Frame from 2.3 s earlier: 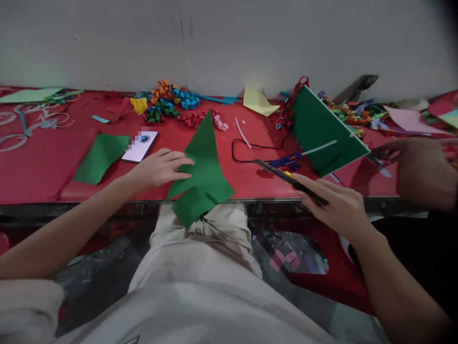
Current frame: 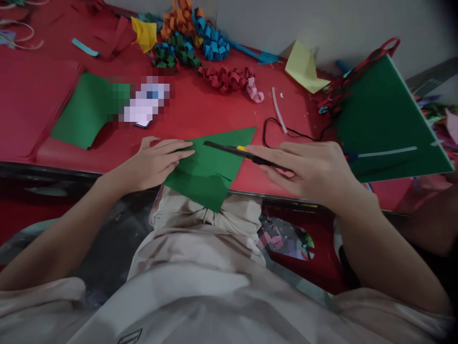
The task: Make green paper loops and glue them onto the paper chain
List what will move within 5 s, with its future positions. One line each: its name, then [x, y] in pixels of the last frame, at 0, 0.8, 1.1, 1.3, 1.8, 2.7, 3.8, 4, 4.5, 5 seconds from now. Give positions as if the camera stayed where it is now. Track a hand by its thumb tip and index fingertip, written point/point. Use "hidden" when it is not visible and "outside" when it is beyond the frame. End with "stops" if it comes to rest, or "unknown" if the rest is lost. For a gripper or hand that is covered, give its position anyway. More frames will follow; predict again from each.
yellow utility knife: [249, 156] [225, 166] [229, 169] [232, 166] [229, 170] [241, 179] [290, 170] [235, 136] [239, 160] [239, 160]
small green paper piece: hidden [204, 186] [204, 186] [204, 186] [204, 186] [204, 186] [204, 186] [204, 180] [194, 193] [213, 207]
right hand: [265, 168]/[245, 153] [238, 174]/[226, 161] [245, 177]/[230, 163] [249, 177]/[234, 160] [245, 178]/[231, 163] [258, 191]/[241, 174] [298, 186]/[281, 165] [250, 152]/[228, 133] [235, 179]/[216, 166] [250, 211]/[236, 186]

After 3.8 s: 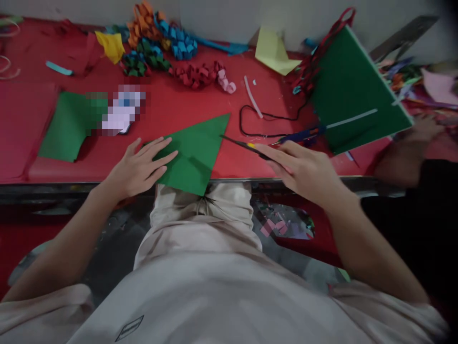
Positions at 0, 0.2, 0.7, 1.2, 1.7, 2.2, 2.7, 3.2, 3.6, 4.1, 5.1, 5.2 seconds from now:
yellow utility knife: [255, 149] [203, 126] [198, 145] [198, 145] [198, 145] [198, 145] [198, 145] [198, 145] [198, 145] [198, 145] [254, 166] [246, 170]
small green paper piece: [186, 175] [184, 173] [167, 182] [184, 190] [199, 192] [197, 192] [196, 191] [190, 216] [188, 215] [185, 208] [175, 161] [174, 162]
left hand: [164, 170]/[179, 154] [170, 184]/[183, 164] [156, 179]/[159, 176] [166, 192]/[167, 169] [180, 188]/[181, 181] [179, 184]/[179, 187] [177, 185]/[177, 184] [189, 200]/[188, 201] [184, 200]/[184, 200] [169, 186]/[170, 186] [168, 177]/[173, 171] [167, 173]/[168, 170]
right hand: [269, 163]/[250, 146] [223, 140]/[200, 126] [201, 164]/[189, 157] [223, 191]/[201, 169] [208, 187]/[210, 184] [206, 188]/[209, 185] [215, 182]/[212, 187] [194, 201]/[190, 204] [192, 199]/[190, 201] [194, 185]/[200, 190] [258, 169]/[253, 155] [254, 171]/[245, 159]

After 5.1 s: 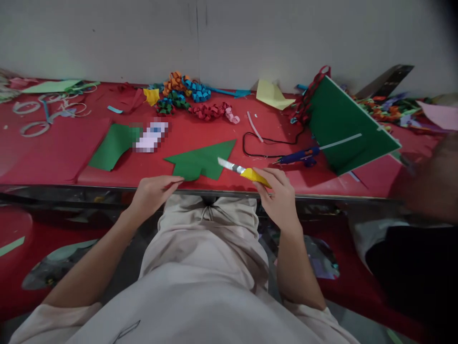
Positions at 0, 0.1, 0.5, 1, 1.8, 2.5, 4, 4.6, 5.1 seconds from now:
yellow utility knife: [248, 174] [242, 178] [222, 180] [231, 186] [228, 176] [222, 177] [219, 171] [215, 166] [205, 158]
small green paper piece: [188, 172] [186, 173] [181, 183] [174, 180] [195, 180] [191, 178] [192, 177] [192, 174] [191, 170]
left hand: [180, 186]/[185, 182] [180, 182]/[181, 181] [178, 178]/[178, 177] [168, 169]/[167, 170] [192, 180]/[194, 181] [192, 180]/[203, 169] [193, 185]/[205, 172] stops
right hand: [257, 182]/[252, 170] [253, 184]/[245, 174] [235, 184]/[225, 176] [239, 188]/[230, 179] [237, 180]/[231, 170] [228, 183]/[223, 173] [224, 173]/[222, 166] [219, 170]/[218, 163] [210, 162]/[210, 156]

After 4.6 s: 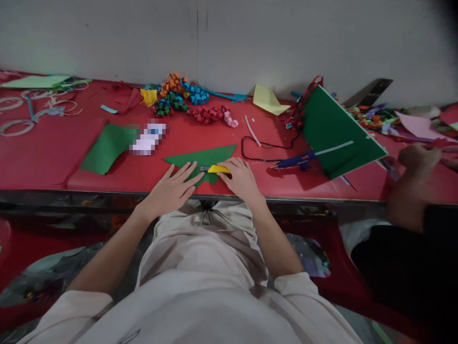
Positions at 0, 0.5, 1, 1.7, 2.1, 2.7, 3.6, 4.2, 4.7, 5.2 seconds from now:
yellow utility knife: [215, 169] [205, 160] [201, 139] [208, 139] stops
large green paper sheet: [205, 159] [205, 159] [205, 159] [216, 194] [216, 200] [186, 226] [210, 203] [214, 203] [214, 178] [218, 182]
small green paper piece: [193, 177] [192, 173] [180, 172] [182, 157] stops
left hand: [193, 188]/[204, 174] [194, 188]/[205, 174] [161, 186]/[170, 176] [177, 170]/[180, 159] [133, 207]/[187, 163] [175, 197]/[197, 180] [192, 193]/[189, 194] [181, 194]/[182, 183] [195, 182]/[178, 157] [197, 187]/[188, 163]
right hand: [220, 173]/[218, 165] [210, 164]/[210, 158] [208, 141]/[205, 132] [235, 204]/[228, 203] [258, 178]/[252, 172] [208, 215]/[211, 194] [231, 202]/[228, 202] [243, 218]/[235, 190] [240, 192]/[239, 186] [248, 174]/[245, 173]

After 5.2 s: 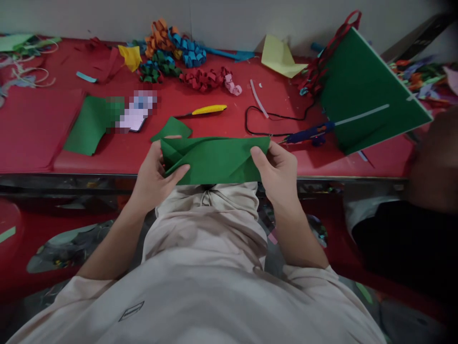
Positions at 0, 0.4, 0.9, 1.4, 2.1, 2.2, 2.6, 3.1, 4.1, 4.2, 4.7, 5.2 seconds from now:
large green paper sheet: [214, 161] [209, 171] [208, 178] [206, 179] [207, 179] [207, 177] [210, 131] [214, 153] [212, 153] [212, 154] [212, 156] [217, 162]
left hand: [191, 167]/[179, 139] [182, 155]/[171, 137] [176, 164]/[168, 152] [172, 158]/[167, 143] [169, 158]/[168, 150] [170, 156]/[168, 144] [180, 137]/[178, 137] [200, 163]/[200, 158] [194, 154]/[193, 138] [193, 154]/[189, 137] [213, 147]/[212, 135] [205, 137]/[209, 135]
right hand: [252, 150]/[248, 149] [246, 157]/[248, 138] [252, 159]/[251, 152] [249, 164]/[249, 155] [252, 163]/[249, 156] [252, 160]/[249, 152] [255, 139]/[247, 139] [231, 164]/[230, 158] [237, 150]/[237, 138] [240, 150]/[241, 139] [240, 150]/[243, 138] [236, 148]/[230, 142]

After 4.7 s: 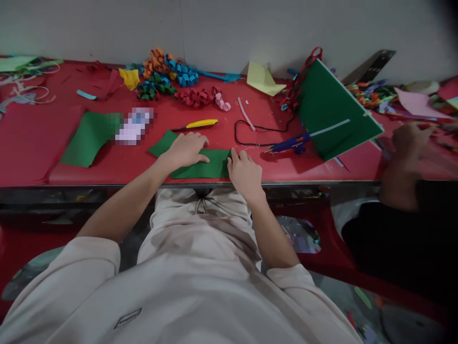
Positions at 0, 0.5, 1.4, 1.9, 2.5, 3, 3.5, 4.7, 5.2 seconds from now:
large green paper sheet: [205, 165] [210, 170] [208, 166] [202, 185] [203, 186] [200, 205] [204, 201] [193, 227] [196, 165]
left hand: [207, 157]/[205, 146] [199, 148]/[202, 146] [196, 172]/[188, 152] [191, 171]/[190, 155] [188, 166]/[190, 160] [195, 190]/[194, 191] [185, 182]/[183, 180] [183, 206]/[181, 212] [194, 185]/[198, 168]
right hand: [231, 159]/[233, 148] [226, 157]/[221, 153] [224, 164]/[226, 153] [223, 170]/[218, 161] [219, 174]/[217, 162] [202, 189]/[207, 191] [215, 181]/[221, 191] [197, 199]/[204, 207] [211, 144]/[216, 156]

